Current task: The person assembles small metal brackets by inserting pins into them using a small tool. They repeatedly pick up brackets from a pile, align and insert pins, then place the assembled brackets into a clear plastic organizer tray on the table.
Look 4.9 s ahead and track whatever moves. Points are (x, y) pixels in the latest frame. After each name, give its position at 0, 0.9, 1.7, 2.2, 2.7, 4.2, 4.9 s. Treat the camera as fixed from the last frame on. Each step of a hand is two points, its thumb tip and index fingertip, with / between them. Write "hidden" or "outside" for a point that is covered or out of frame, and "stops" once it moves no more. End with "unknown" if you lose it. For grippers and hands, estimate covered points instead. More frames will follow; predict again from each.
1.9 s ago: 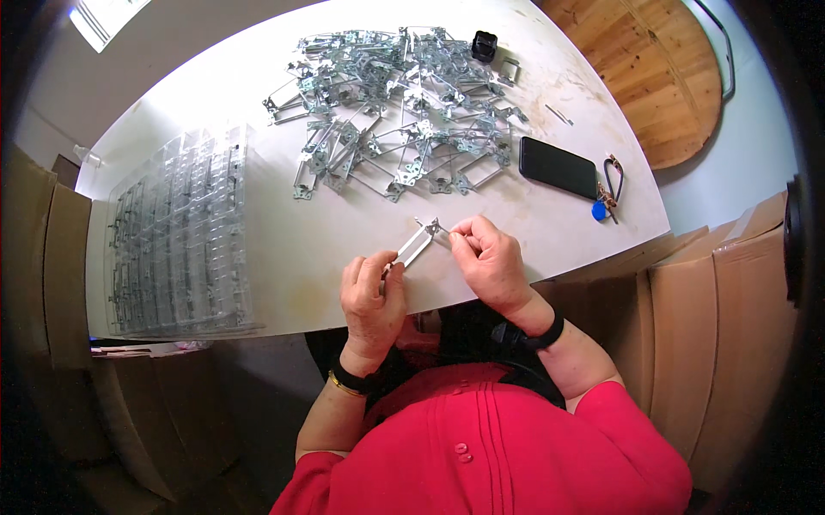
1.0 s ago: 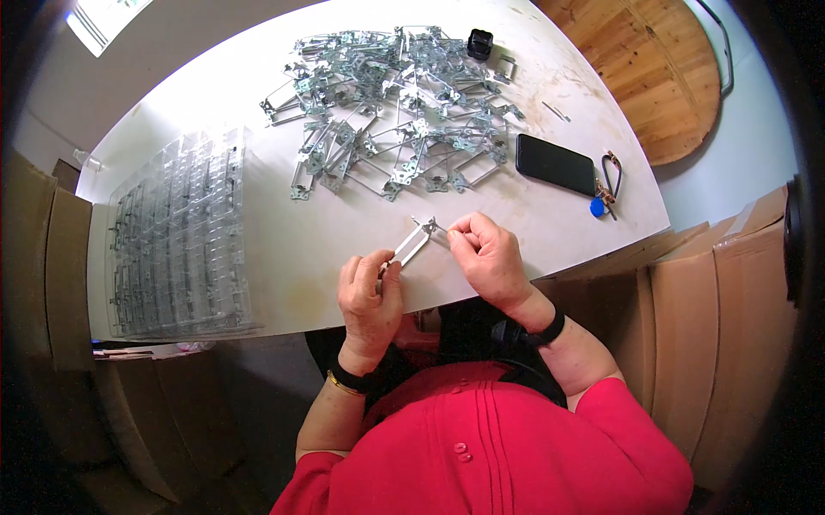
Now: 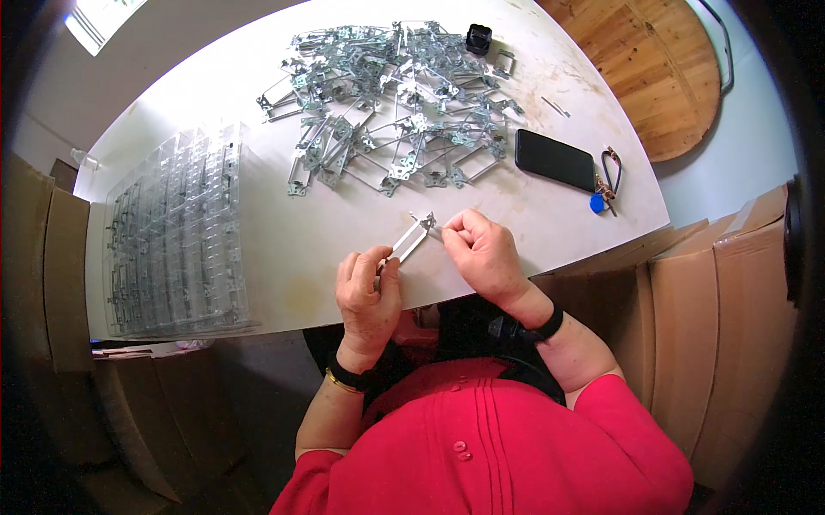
rectangular silver metal bracket: (407, 243) (406, 243) (391, 249) stops
thin metal pin tool: (441, 228) (441, 228) (444, 242) (444, 257) (437, 253) stops
left hand: (389, 260)/(386, 251) (388, 260)/(385, 250) (372, 240)/(371, 233) stops
right hand: (448, 230)/(451, 235) (451, 232)/(453, 235) (455, 247)/(456, 244) (454, 261)/(456, 259) (443, 251)/(452, 249) (436, 252)/(447, 249) (442, 249)/(453, 246)

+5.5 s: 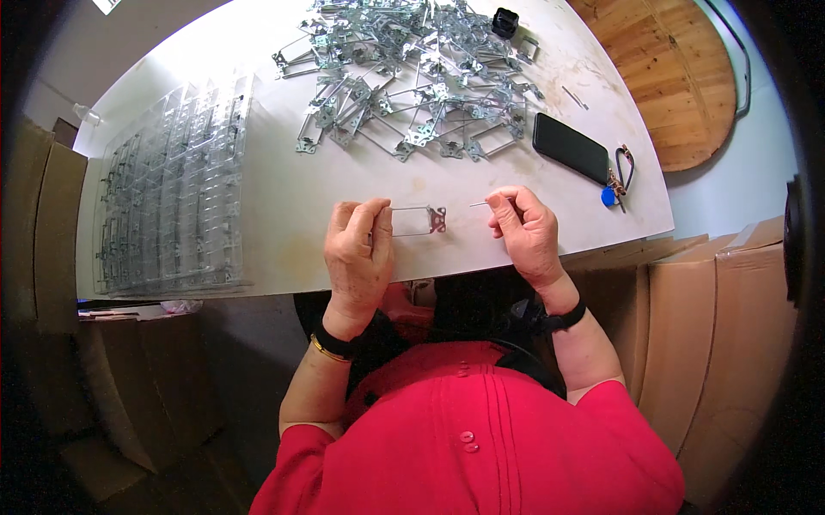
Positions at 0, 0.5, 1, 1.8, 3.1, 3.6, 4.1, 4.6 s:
rectangular silver metal bracket: (406, 221) (405, 226) (405, 226) (405, 226) (408, 238) (409, 233) (431, 234) (407, 226)
thin metal pin tool: (482, 203) (481, 203) (480, 204) (480, 206) (480, 207) (478, 208) (477, 209) (468, 222)
left hand: (387, 211)/(384, 202) (341, 215)/(345, 197) (348, 218)/(350, 204) (374, 222)/(373, 214) (375, 240)/(370, 237) (381, 229)/(379, 219) (459, 284)/(451, 247) (409, 255)/(403, 229)
right hand: (490, 198)/(489, 201) (489, 197)/(487, 201) (489, 198)/(487, 202) (490, 199)/(488, 203) (488, 200)/(488, 205) (488, 202)/(488, 206) (486, 204)/(487, 208) (480, 223)/(484, 221)

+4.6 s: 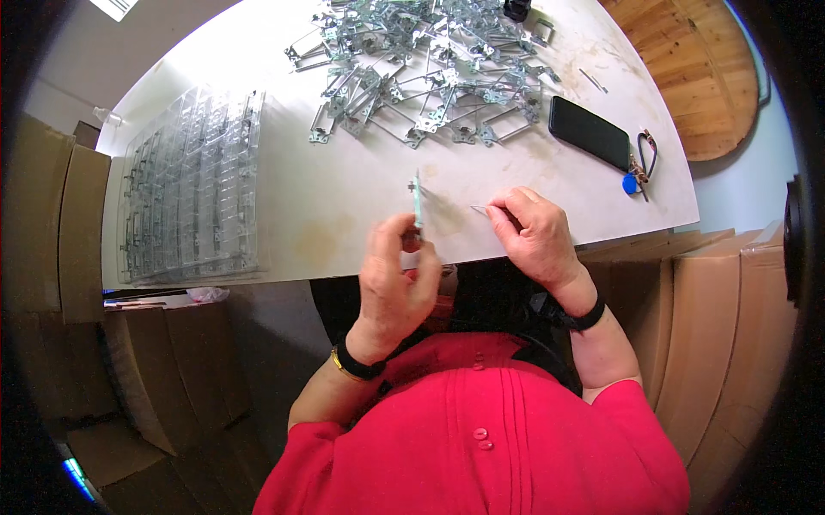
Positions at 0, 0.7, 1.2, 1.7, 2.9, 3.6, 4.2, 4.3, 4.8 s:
rectangular silver metal bracket: (418, 212) (396, 197) (416, 210) stops
thin metal pin tool: (482, 209) (467, 192) (449, 193) (456, 195) (454, 194) (451, 194) (457, 191) stops
left hand: (421, 242)/(413, 215) (383, 211)/(376, 198) (397, 219)/(390, 212) stops
right hand: (494, 210)/(499, 208) (477, 202)/(480, 199) (458, 205)/(461, 196) (466, 212)/(464, 198) (463, 209)/(461, 194) (461, 206)/(461, 196) (467, 204)/(468, 195) stops

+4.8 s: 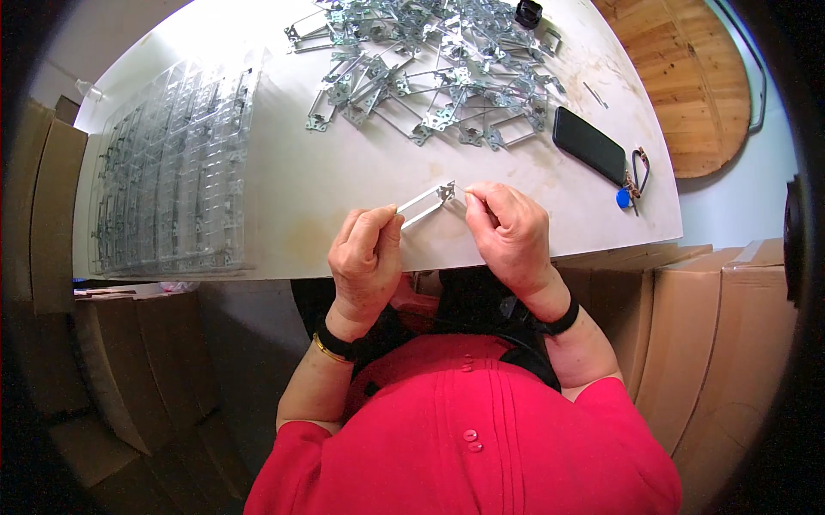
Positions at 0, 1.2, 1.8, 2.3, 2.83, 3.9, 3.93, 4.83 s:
right hand: (472, 201)/(476, 195) (474, 207)/(476, 203) (471, 205)/(473, 202) (471, 204)/(473, 203) (467, 208)/(470, 205) stops

